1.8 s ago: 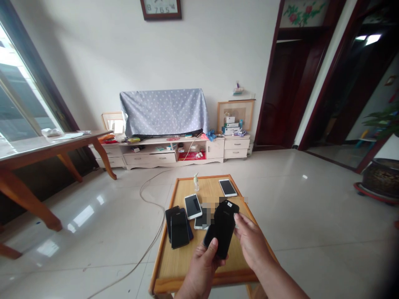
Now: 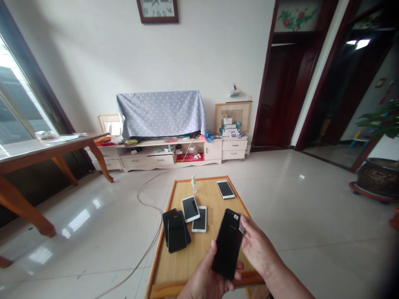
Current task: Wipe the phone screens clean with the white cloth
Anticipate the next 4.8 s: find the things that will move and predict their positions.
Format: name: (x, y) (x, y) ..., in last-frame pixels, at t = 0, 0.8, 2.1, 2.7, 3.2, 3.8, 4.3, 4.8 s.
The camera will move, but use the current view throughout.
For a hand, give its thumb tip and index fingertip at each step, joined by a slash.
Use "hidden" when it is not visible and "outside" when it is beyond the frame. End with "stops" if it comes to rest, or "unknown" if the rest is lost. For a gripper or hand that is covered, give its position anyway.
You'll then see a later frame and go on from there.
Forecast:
black smartphone: (228, 244) (232, 244) (225, 243) (222, 245) (220, 244) (217, 249) stops
small white cloth: (241, 226) (242, 223) (241, 238) (231, 240) (226, 239) (225, 240) (222, 238) (215, 240)
left hand: (213, 241)/(237, 250) (219, 249)/(233, 257) (225, 260)/(213, 237) (226, 261)/(211, 239) (224, 263)/(210, 240) (214, 276)/(201, 239) (215, 275)/(203, 243) (214, 273)/(202, 243)
right hand: (244, 217)/(239, 215) (242, 222)/(240, 212) (241, 230)/(241, 231) (233, 233)/(233, 235) (229, 244)/(225, 247) (228, 245)/(223, 241) (219, 254)/(218, 241) (217, 255)/(214, 241)

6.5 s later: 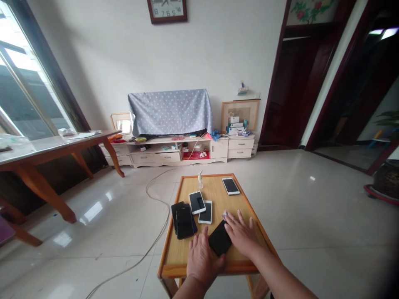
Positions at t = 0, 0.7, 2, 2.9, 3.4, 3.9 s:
small white cloth: (225, 216) (215, 246) (225, 217) (218, 240) (213, 237) (214, 228)
right hand: (225, 226)/(222, 217) (218, 258)/(212, 244) (224, 224)/(222, 217) (223, 250)/(215, 241) (215, 256)/(207, 242) (216, 236)/(211, 228)

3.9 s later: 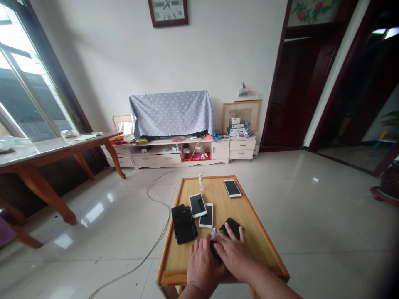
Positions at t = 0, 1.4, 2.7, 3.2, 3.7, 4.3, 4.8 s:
small white cloth: (214, 233) (218, 245) (212, 242) (214, 250) (222, 251) (230, 228) (225, 220)
right hand: (217, 242)/(211, 233) (222, 255)/(216, 245) (213, 258)/(206, 244) (218, 265)/(211, 250) (228, 261)/(221, 249) (229, 240)/(227, 231) (227, 229)/(222, 221)

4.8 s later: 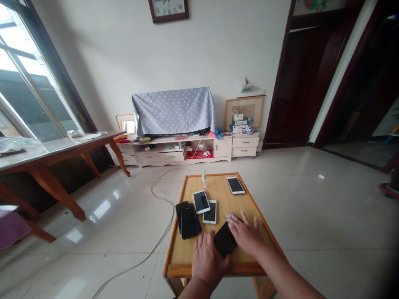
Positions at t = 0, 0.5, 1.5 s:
small white cloth: (229, 217) (237, 219) (235, 234)
right hand: (231, 225)/(226, 218) (237, 228)/(234, 220) (236, 247)/(232, 235)

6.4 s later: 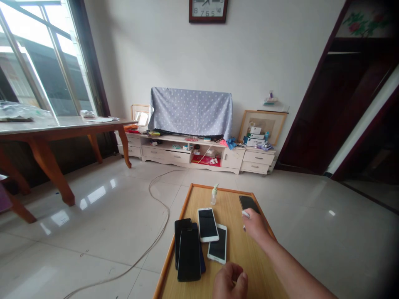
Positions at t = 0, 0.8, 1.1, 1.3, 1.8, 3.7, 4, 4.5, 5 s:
large white smartphone: (208, 224) (205, 227) (204, 226) (206, 226) (211, 227) outside outside outside outside
small white cloth: (246, 215) hidden hidden hidden (224, 234) hidden outside outside outside
left hand: (248, 273)/(245, 277) (201, 252)/(198, 241) (204, 252)/(199, 244) (204, 251)/(201, 245) (207, 253)/(203, 244) outside outside outside outside
right hand: (243, 215)/(242, 216) (205, 230)/(217, 228) (201, 225)/(214, 211) (203, 225)/(214, 208) (214, 214)/(214, 216) unknown

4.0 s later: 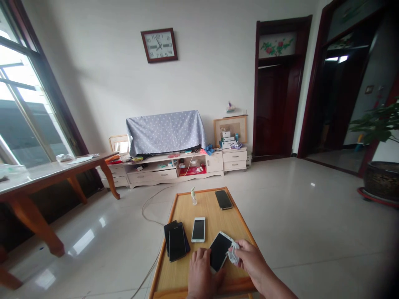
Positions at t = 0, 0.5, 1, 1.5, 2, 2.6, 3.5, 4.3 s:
small white cloth: (234, 253) (224, 258) (221, 259) (222, 258) (225, 245) (212, 251) (214, 248) (209, 245)
left hand: (219, 272)/(213, 253) (229, 278)/(222, 256) (223, 267)/(218, 268) (216, 261)/(216, 256) (217, 275)/(205, 249) (212, 270)/(203, 250) (215, 270)/(203, 250) (211, 269)/(203, 249)
right hand: (234, 251)/(231, 246) (226, 258)/(223, 248) (228, 266)/(220, 256) (227, 253)/(222, 252) (228, 244)/(224, 244) (216, 261)/(212, 253) (218, 253)/(213, 254) (209, 255)/(206, 246)

